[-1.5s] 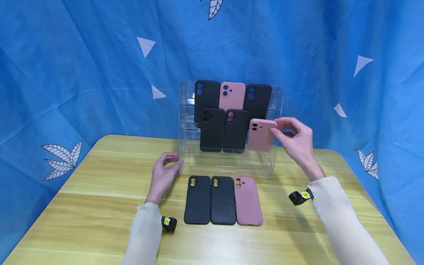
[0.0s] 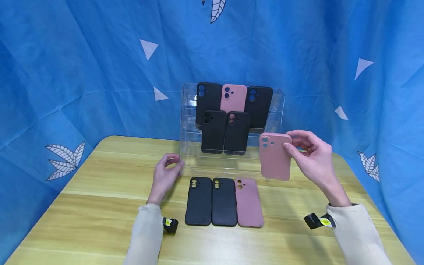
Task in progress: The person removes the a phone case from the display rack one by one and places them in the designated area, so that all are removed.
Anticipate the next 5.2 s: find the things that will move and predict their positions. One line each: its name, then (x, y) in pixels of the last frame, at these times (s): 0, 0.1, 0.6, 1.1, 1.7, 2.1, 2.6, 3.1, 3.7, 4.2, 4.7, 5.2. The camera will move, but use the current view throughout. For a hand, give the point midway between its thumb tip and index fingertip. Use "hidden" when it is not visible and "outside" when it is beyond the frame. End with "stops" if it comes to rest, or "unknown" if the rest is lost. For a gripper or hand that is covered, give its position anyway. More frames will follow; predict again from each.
pink phone case: (275, 157) (276, 160) (283, 187) (287, 199) (284, 201) (278, 204) (277, 205) stops
right hand: (287, 140) (287, 143) (292, 164) (294, 176) (289, 178) (281, 181) (277, 184) (277, 183) (280, 166) (274, 153) (264, 143) (255, 135)

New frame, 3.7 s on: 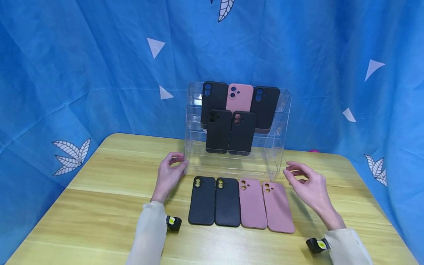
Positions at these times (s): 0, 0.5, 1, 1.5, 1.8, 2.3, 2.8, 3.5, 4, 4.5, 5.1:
black phone case: (242, 133) (242, 133) (242, 133) (242, 133) (242, 133) (242, 133) (242, 133) (244, 129) (249, 127) (255, 136) (267, 148)
right hand: (285, 167) (279, 154) (270, 144) (261, 136) (256, 133) (253, 132) (253, 132) (256, 129) (263, 127) (268, 134) (280, 145)

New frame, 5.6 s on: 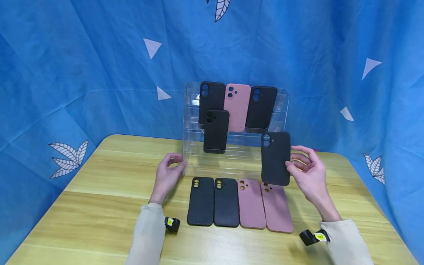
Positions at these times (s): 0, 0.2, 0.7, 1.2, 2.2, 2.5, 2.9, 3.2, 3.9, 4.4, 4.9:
black phone case: (276, 158) (280, 163) (291, 176) (301, 188) (304, 206) (300, 210) (300, 212) (298, 208) stops
right hand: (289, 155) (293, 159) (304, 170) (312, 181) (312, 196) (310, 202) (311, 203) (311, 200) (300, 179) (284, 166) (269, 155)

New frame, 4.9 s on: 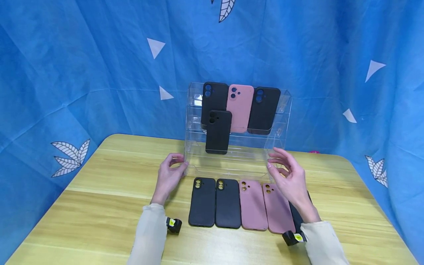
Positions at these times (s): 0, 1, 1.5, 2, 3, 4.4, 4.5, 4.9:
right hand: (271, 156) (253, 141) (243, 136) (235, 135) (229, 132) (231, 130) (232, 131) (235, 135)

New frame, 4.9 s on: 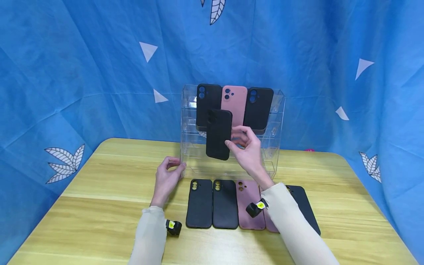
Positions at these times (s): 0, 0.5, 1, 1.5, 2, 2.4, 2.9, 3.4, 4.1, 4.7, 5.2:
black phone case: (219, 135) (230, 141) (240, 148) (252, 157) (264, 164) (276, 171) (290, 178) (306, 184) (329, 201) (327, 209) (327, 212)
right hand: (230, 135) (241, 141) (251, 147) (262, 154) (274, 161) (286, 168) (301, 175) (316, 181) (335, 194) (331, 199) (333, 202)

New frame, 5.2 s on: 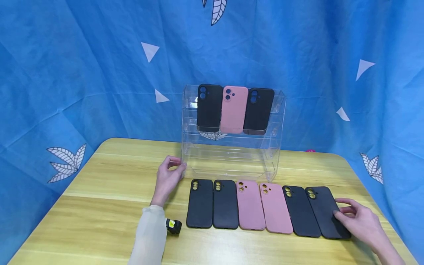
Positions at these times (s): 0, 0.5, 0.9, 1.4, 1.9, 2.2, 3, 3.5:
left hand: (186, 162) (186, 162) (186, 162) (186, 162) (185, 159) (182, 146) (196, 109) (203, 102)
right hand: (333, 203) (333, 204) (332, 202) (321, 188) (303, 167) (292, 156) (280, 138) (278, 138)

